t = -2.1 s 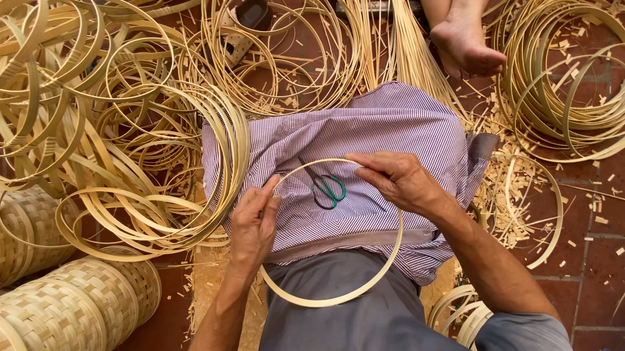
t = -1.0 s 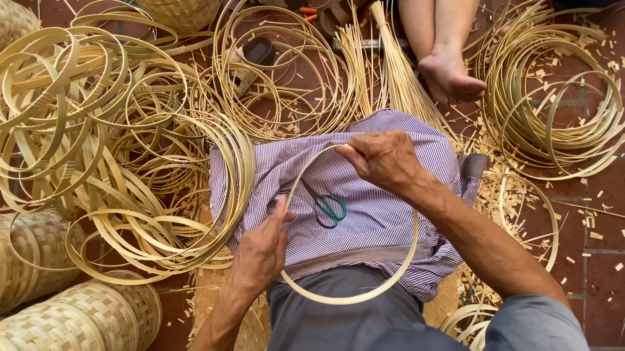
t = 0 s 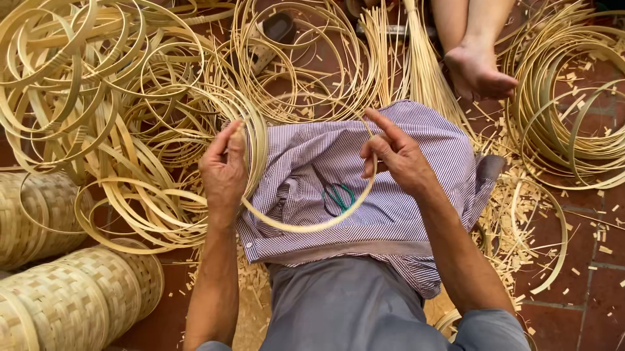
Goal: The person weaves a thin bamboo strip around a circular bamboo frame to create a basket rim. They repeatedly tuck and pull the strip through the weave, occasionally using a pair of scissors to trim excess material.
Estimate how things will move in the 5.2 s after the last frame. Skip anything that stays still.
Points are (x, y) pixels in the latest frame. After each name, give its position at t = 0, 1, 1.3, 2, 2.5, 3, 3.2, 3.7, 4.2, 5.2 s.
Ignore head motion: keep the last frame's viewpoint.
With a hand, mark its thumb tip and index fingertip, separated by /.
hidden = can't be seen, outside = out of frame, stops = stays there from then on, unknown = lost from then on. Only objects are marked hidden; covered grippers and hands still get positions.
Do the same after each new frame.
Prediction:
bamboo hoop: hidden (195, 164) (244, 204) (316, 226) (326, 226) (339, 224) (338, 217) (327, 220) (350, 180) (371, 223)
thin bamboo strip: hidden hidden hidden hidden hidden hidden hidden (393, 41) (398, 39) (393, 78)
left hand: (240, 138)/(242, 125) (202, 242)/(220, 229) (146, 264)/(161, 253) (254, 234)/(252, 213) (312, 231)/(313, 211) (320, 222)/(326, 210) (314, 203)/(315, 196) (295, 212)/(293, 210) (314, 173)/(318, 164) (350, 218)/(354, 211)
right hand: (373, 143)/(366, 116) (266, 144)/(273, 121) (328, 168)/(320, 131) (357, 205)/(346, 190) (349, 222)/(339, 212) (360, 216)/(349, 206) (382, 102)/(381, 103) (388, 89)/(391, 96) (398, 83)/(398, 97) (398, 105)/(397, 115)

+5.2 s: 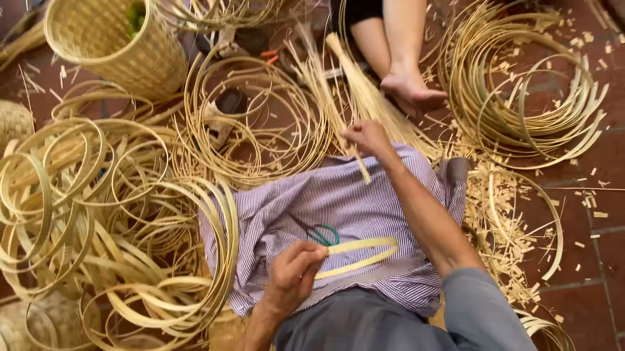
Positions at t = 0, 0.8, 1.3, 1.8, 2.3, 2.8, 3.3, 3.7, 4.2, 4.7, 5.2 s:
bamboo hoop: (342, 258) (347, 245) (346, 242) (339, 247) (353, 246) (329, 245) (338, 239) (326, 240) (323, 257) (338, 245) (311, 244)
thin bamboo strip: (332, 112) (369, 145) (332, 183) (337, 184) (332, 221) (287, 194) (305, 207) (283, 196) (307, 185) (266, 157) (302, 248)
left hand: (322, 260)/(322, 252) (327, 251)/(328, 244) (328, 250)/(329, 242) (326, 247)/(328, 239) (332, 255)/(336, 247) (332, 237)/(330, 241) (322, 247)/(315, 232) (318, 233)/(315, 238) (313, 233)/(315, 227) (319, 231)/(316, 219) (319, 218)/(316, 220)
right hand: (345, 133)/(348, 141) (361, 197)/(356, 193) (332, 207)/(334, 204) (352, 237)/(337, 225) (323, 215)/(335, 219) (334, 235)/(326, 224) (305, 217)/(310, 218) (326, 242)/(317, 230) (310, 223)/(303, 199) (312, 213)/(317, 216) (321, 223)/(312, 219)

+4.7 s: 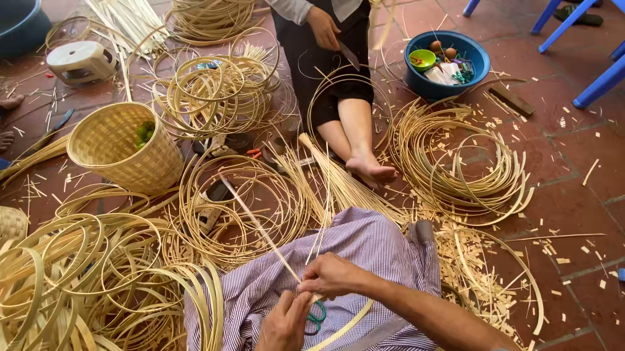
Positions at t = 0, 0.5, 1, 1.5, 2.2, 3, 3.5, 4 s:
bamboo hoop: (330, 320) (304, 319) (313, 314) (309, 309) (352, 329) (321, 334) (242, 342) (250, 331)
green-handled scissors: (314, 314) (314, 314) (314, 314) hidden hidden hidden (308, 293) (308, 300)
thin bamboo strip: (264, 234) (295, 324) (298, 290) (279, 296) (364, 332) (295, 294) (262, 265) (282, 248)
left hand: (311, 304)/(308, 293) (310, 292)/(309, 296) (288, 271)/(292, 276) (294, 255)/(289, 243) (304, 300)/(303, 299) (255, 305)/(280, 290) (245, 287)/(249, 281) (258, 285)/(260, 282)
right hand: (304, 287)/(309, 291) (312, 295)/(304, 289) (295, 281)/(286, 270) (305, 236)/(298, 232) (304, 293)/(296, 288) (306, 303)/(311, 294) (308, 305)/(304, 291) (306, 313)/(298, 291)

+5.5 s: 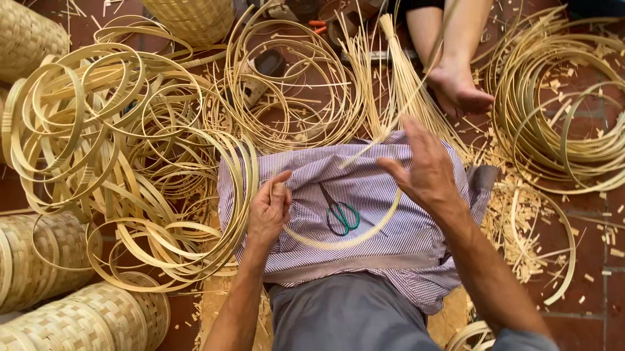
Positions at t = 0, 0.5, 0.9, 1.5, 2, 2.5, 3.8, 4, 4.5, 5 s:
bamboo hoop: (340, 193) (352, 218) (297, 160) (157, 157) hidden hidden hidden hidden hidden hidden
bamboo hoop: hidden hidden hidden hidden (196, 205) (269, 229) (316, 252) (322, 251) (326, 251) (335, 252)
thin bamboo strip: (415, 93) (415, 93) (415, 93) (415, 93) (415, 93) (415, 93) (415, 93) (415, 93) (415, 93) (386, 82)
left hand: (284, 180)/(289, 169) (293, 204)/(288, 171) (248, 183)/(223, 163) (138, 194)/(109, 188) (208, 283)/(226, 264) (202, 305)/(185, 291) (284, 249)/(291, 230) (305, 258)/(307, 233) (303, 249)/(311, 230) (301, 249)/(305, 235)
right hand: (377, 157)/(396, 117) (349, 148)/(369, 154) (357, 150)/(370, 112) (318, 153)/(315, 135) (253, 172)/(256, 144) (337, 184)/(327, 149) (350, 245)/(334, 231) (351, 246)/(336, 233) (348, 243)/(335, 231) (321, 145)/(322, 138)

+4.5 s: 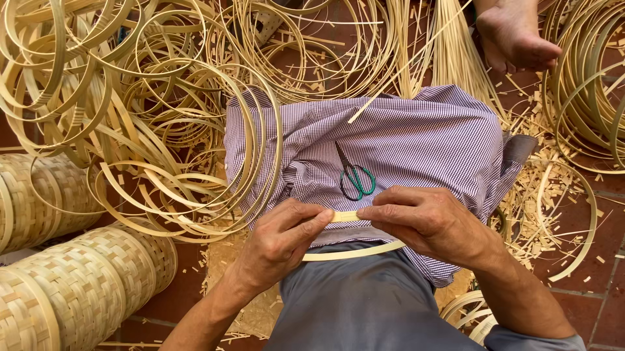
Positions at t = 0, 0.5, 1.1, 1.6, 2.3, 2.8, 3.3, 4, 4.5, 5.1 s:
bamboo hoop: (347, 235) (357, 238) (400, 213) (408, 203) (394, 206) (406, 215) (382, 203) (385, 204) (393, 200) (394, 199)
thin bamboo strip: (410, 62) (435, 34) (415, 90) (501, 118) (445, 124) (383, 222) (380, 263) (360, 152) (425, 136) (396, 157)
left hand: (320, 228)/(332, 210) (319, 229)/(326, 216) (375, 202)/(391, 191) (377, 204)/(390, 193) (374, 203)/(394, 190) (382, 209)/(393, 198) (377, 195)/(376, 188) stops
right hand: (373, 229)/(359, 214) (344, 103)/(347, 94) (436, 161)/(436, 166) (451, 175)/(452, 162) (402, 215)/(399, 186) (379, 178)/(391, 195) (381, 209)/(387, 195) (387, 203)/(393, 192) (404, 196)/(406, 182) (401, 196)/(402, 180)

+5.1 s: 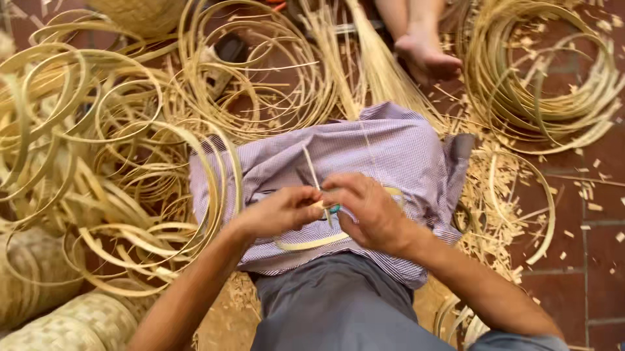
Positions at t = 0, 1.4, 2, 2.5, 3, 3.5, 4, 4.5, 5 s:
bamboo hoop: (337, 216) (365, 262) (353, 274) (295, 260) (238, 242) (261, 234) (314, 221) (257, 178) (46, 157)
green-handled scissors: (328, 205) (328, 205) (328, 205) (321, 202) (329, 208) (308, 210) (313, 204) (313, 204) hidden
thin bamboo strip: (314, 180) (391, 185) (313, 232) (293, 161) (284, 173) hidden hidden hidden hidden
left hand: (326, 213)/(327, 208) (319, 207)/(320, 202) (306, 225)/(312, 240) (269, 199)/(275, 193) (261, 189)/(267, 187) (273, 188)/(275, 186) (268, 211)/(263, 195) (189, 195)/(184, 182) (219, 272)/(239, 272)
right hand: (337, 212)/(327, 197) (358, 202)/(362, 193) (344, 244)/(345, 234) (317, 223)/(327, 204) (331, 221)/(326, 206) (319, 227)/(315, 210) (331, 169)/(320, 160) (328, 177)/(317, 164) (223, 198)/(227, 166)

